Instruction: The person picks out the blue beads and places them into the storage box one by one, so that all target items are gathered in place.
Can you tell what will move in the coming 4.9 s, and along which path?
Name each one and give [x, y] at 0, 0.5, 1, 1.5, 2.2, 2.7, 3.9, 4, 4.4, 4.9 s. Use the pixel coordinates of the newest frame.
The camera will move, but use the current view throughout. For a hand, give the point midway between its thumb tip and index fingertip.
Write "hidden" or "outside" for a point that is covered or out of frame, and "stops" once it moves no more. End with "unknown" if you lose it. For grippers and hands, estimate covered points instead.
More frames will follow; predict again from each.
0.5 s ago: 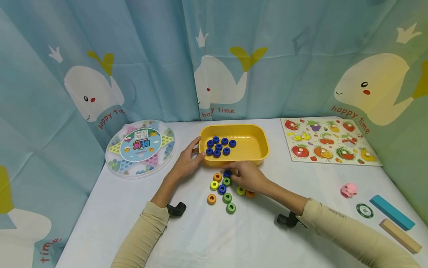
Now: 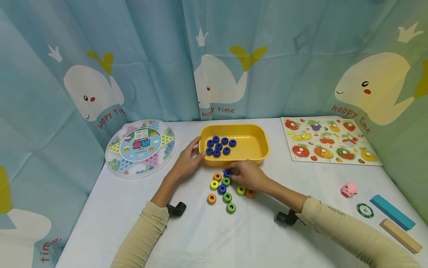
blue bead: [227, 173] [232, 172] [236, 147] [235, 151] [235, 151] [235, 151] [235, 151] [235, 151] [235, 151] hidden
blue bead: [222, 189] [222, 189] [222, 189] [222, 189] [222, 189] [222, 189] [222, 191] [224, 186] [230, 153] [225, 155]
right hand: [235, 174] [240, 174] [244, 148] [243, 150] [240, 157] [231, 187] [230, 190] [232, 186] [239, 155] [233, 155]

